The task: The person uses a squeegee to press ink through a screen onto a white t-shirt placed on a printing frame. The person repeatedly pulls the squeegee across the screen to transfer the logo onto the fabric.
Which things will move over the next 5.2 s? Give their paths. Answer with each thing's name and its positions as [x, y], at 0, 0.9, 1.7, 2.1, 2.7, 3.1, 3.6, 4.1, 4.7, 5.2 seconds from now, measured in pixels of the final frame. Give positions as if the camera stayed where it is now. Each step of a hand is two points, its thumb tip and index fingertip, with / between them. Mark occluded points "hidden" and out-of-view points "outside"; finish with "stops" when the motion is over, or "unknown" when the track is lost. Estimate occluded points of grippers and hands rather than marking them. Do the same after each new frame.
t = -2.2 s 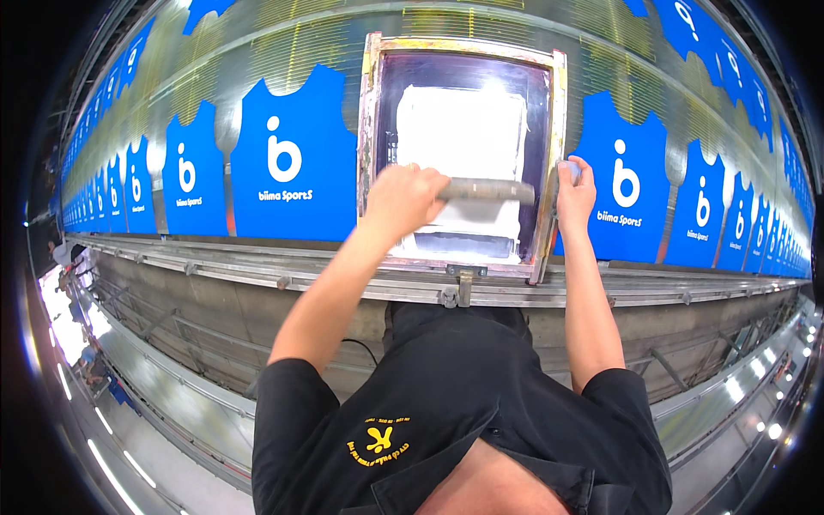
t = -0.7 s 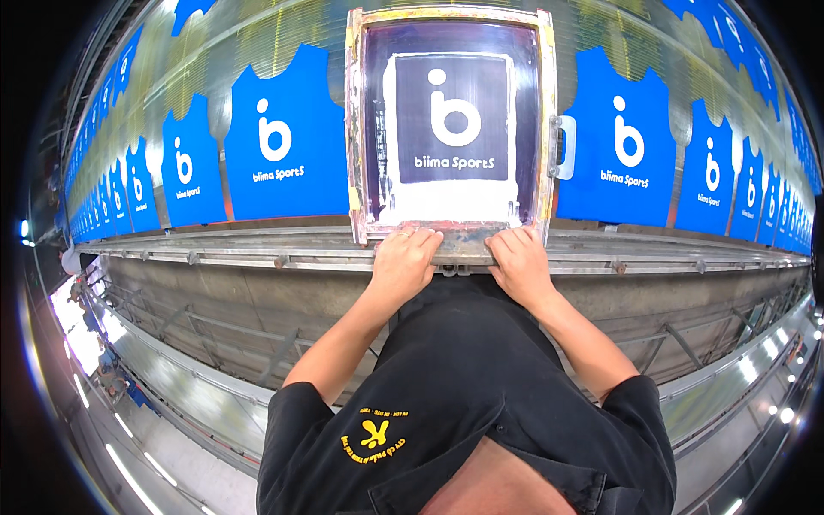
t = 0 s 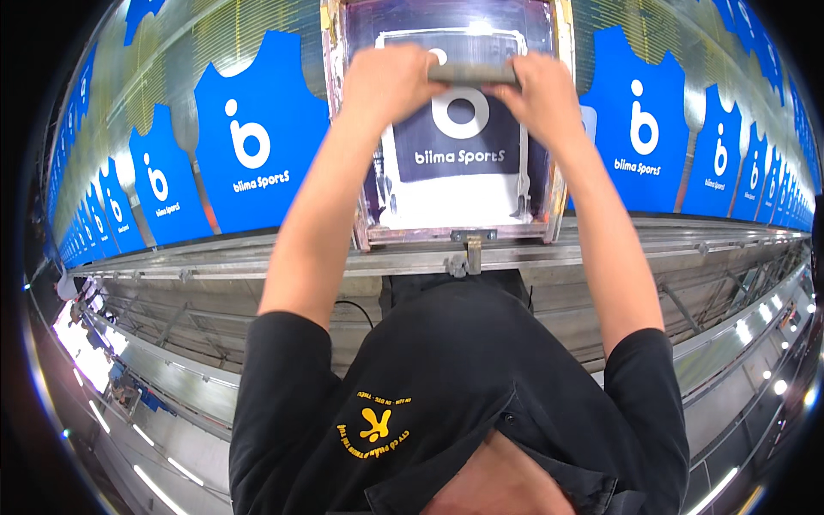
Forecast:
ink-stained squeegee: [466, 75] [464, 154] [469, 187] [394, 217] [214, 168] [194, 124] [240, 80] [242, 57] [271, 229] [240, 106]
screen printing frame: [449, 113] [457, 107] [466, 110] [387, 108] [281, 125] [279, 130] [279, 128] [257, 137] stops
left hand: [441, 91]/[424, 75] [451, 171]/[434, 142] [432, 207]/[448, 180] [370, 238]/[373, 218] [217, 198]/[215, 193] [203, 148]/[199, 152] [224, 97]/[228, 82] [231, 82]/[220, 75] [257, 245]/[250, 225] [229, 128]/[219, 115]
right hand: [490, 90]/[509, 77] [574, 111]/[581, 110] [603, 92]/[600, 90] [539, 73]/[540, 70] [354, 96]/[375, 90] [352, 101]/[373, 95] [351, 102]/[373, 98] [258, 64]/[273, 44] [301, 242]/[285, 227] [256, 111]/[267, 91]

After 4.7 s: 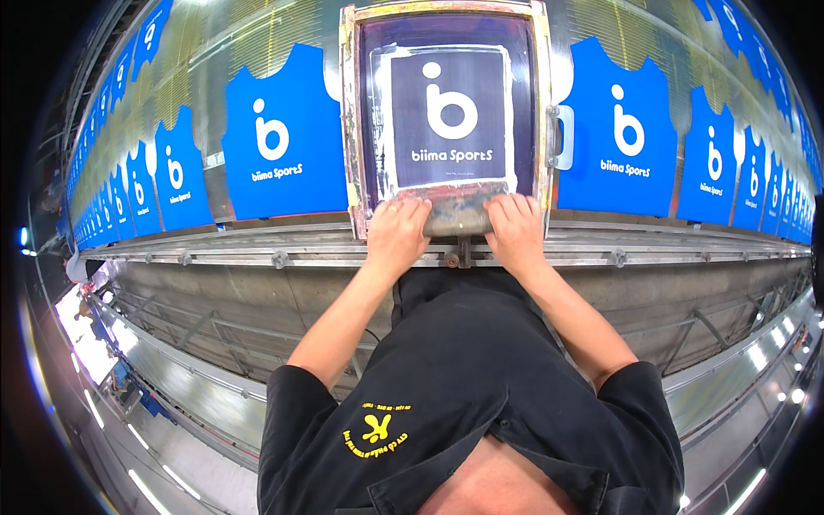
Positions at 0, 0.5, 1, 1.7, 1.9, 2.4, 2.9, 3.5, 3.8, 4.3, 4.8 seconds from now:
ink-stained squeegee: [457, 212] [456, 75] [457, 155] [464, 153] [458, 68] [453, 127] [384, 214] [269, 166] [264, 72] [269, 91] [281, 228]
screen printing frame: [447, 118] [447, 118] [447, 118] [451, 119] [459, 115] [458, 116] [377, 116] [294, 134] [293, 136] [269, 142] [269, 142]
left hand: [423, 231]/[428, 205] [432, 92]/[413, 77] [429, 164]/[418, 152] [449, 167]/[430, 144] [445, 82]/[426, 63] [433, 145]/[439, 119] [357, 235]/[362, 207] [250, 179]/[252, 166] [249, 87]/[246, 81] [264, 101]/[258, 98] [270, 248]/[266, 229]
right hand: [490, 230]/[487, 209] [481, 85]/[497, 71] [482, 163]/[494, 149] [558, 120]/[568, 119] [571, 111]/[575, 112] [572, 98]/[570, 102] [500, 88]/[505, 86] [359, 111]/[375, 105] [358, 112]/[379, 106] [279, 93]/[284, 79] [312, 244]/[296, 225]

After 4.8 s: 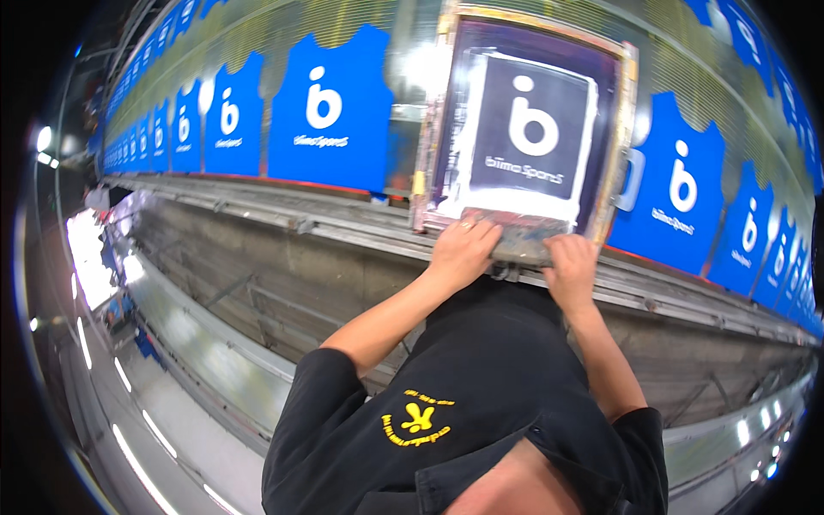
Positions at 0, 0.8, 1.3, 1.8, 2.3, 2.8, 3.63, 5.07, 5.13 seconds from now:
ink-stained squeegee: [515, 238] [549, 98] [540, 196] [539, 173] [553, 73] [508, 232] [312, 135] [310, 213] [306, 208]
screen printing frame: [528, 131] [528, 131] [528, 131] [530, 136] [534, 132] [523, 140] [339, 110] [324, 116] [324, 116]
left hand: [485, 255]/[495, 233] [531, 104]/[513, 90] [526, 211]/[504, 190] [527, 180]/[516, 153] [528, 80]/[533, 64] [472, 247]/[495, 227] [289, 146]/[297, 129] [294, 221]/[295, 200] [293, 213]/[292, 196]
right hand: [549, 267]/[548, 243] [567, 113]/[581, 102] [552, 214]/[572, 202] [625, 160]/[633, 161] [641, 153]/[637, 155] [649, 136]/[651, 134] [412, 103]/[428, 100] [332, 227]/[325, 208] [329, 218]/[324, 200]

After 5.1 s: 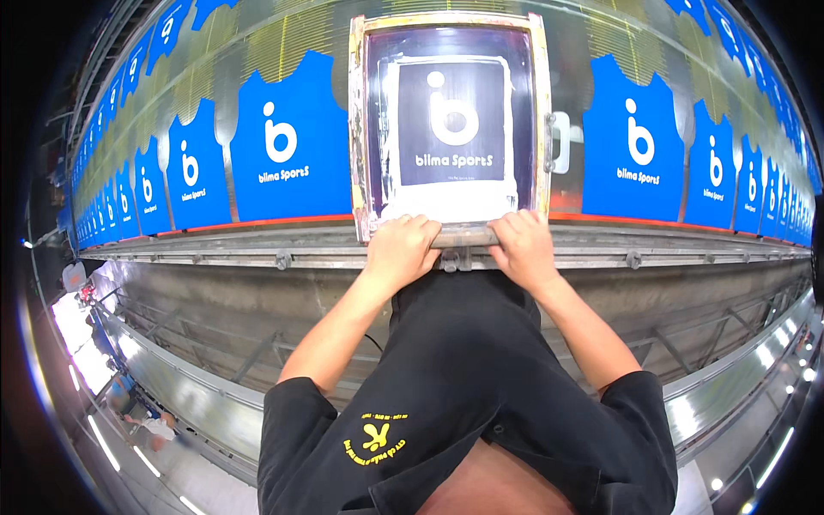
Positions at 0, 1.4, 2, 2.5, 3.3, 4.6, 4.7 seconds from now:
ink-stained squeegee: [460, 234] [445, 177] [456, 61] [431, 211] [301, 131] [311, 234] [308, 239]
screen printing frame: [449, 126] [449, 126] [457, 121] [436, 125] [324, 134] [311, 139] [311, 139]
left hand: [434, 244]/[432, 223] [434, 186]/[422, 166] [431, 73]/[429, 61] [400, 230]/[409, 205] [279, 147]/[285, 134] [290, 255]/[293, 229] [288, 256]/[291, 233]
right hand: [492, 242]/[493, 221] [480, 154]/[493, 154] [562, 106]/[564, 111] [556, 85]/[559, 86] [401, 115]/[414, 109] [343, 253]/[328, 234] [339, 252]/[327, 234]

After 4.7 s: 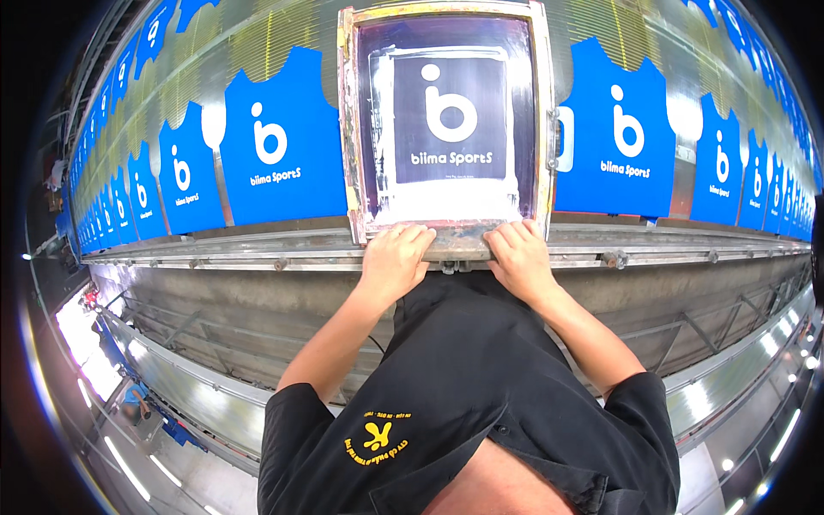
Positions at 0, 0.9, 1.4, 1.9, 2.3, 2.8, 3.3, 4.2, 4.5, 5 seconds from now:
ink-stained squeegee: [456, 239] [461, 193] [468, 185] [453, 44] [456, 194] [330, 216] [260, 133] [275, 168] [282, 233] [262, 103]
screen printing frame: [447, 122] [447, 122] [447, 122] [454, 123] [451, 122] [327, 129] [298, 141] [283, 146] stops
left hand: [421, 259]/[429, 232] [435, 198]/[428, 183] [454, 199]/[441, 177] [435, 55]/[433, 42] [429, 214]/[436, 184] [307, 231]/[308, 209] [248, 146]/[246, 137] [262, 178]/[257, 167] [267, 252]/[266, 231] [251, 121]/[246, 110]
right hand: [494, 255]/[491, 236] [489, 200]/[497, 186] [499, 167]/[517, 162] [564, 108]/[563, 111] [569, 94]/[569, 95] [421, 96]/[429, 92] [357, 120]/[372, 113] [294, 172]/[289, 161] [308, 250]/[296, 233] [272, 110]/[286, 93]

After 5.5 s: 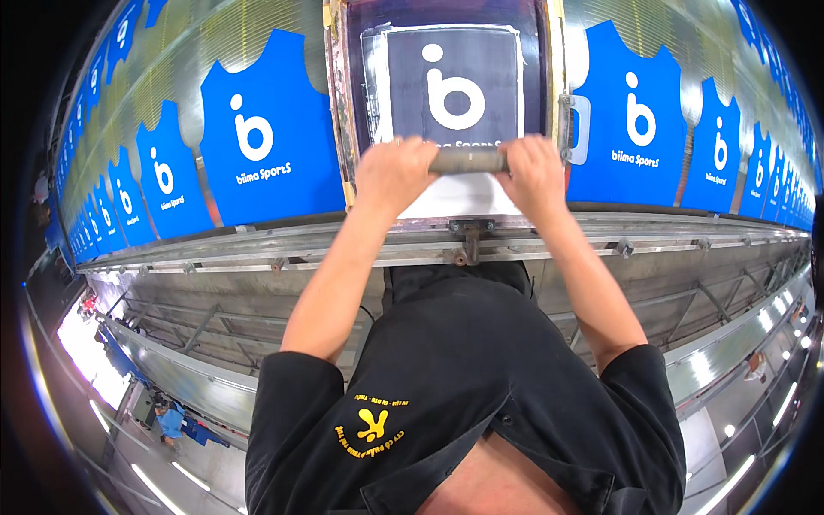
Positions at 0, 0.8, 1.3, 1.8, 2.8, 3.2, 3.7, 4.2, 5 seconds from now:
ink-stained squeegee: [465, 161] [464, 105] [449, 58] [424, 216] [241, 73] [245, 61] [274, 220] [246, 126] [274, 199]
screen printing frame: [449, 103] [452, 102] [457, 103] [411, 107] [290, 126] [265, 137] stops
left hand: [441, 168]/[430, 152] [447, 123]/[433, 96] [428, 79]/[428, 61] [394, 239]/[397, 215] [228, 88]/[227, 79] [237, 82]/[226, 75] [261, 237]/[257, 217] [238, 144]/[231, 131] [265, 215]/[252, 206]
right hand: [495, 167]/[503, 149] [584, 98]/[591, 96] [587, 87]/[582, 88] [560, 72]/[560, 68] [358, 96]/[382, 90] [255, 69]/[273, 50] [301, 234]/[287, 220] [260, 136]/[267, 113] [289, 211]/[298, 194]

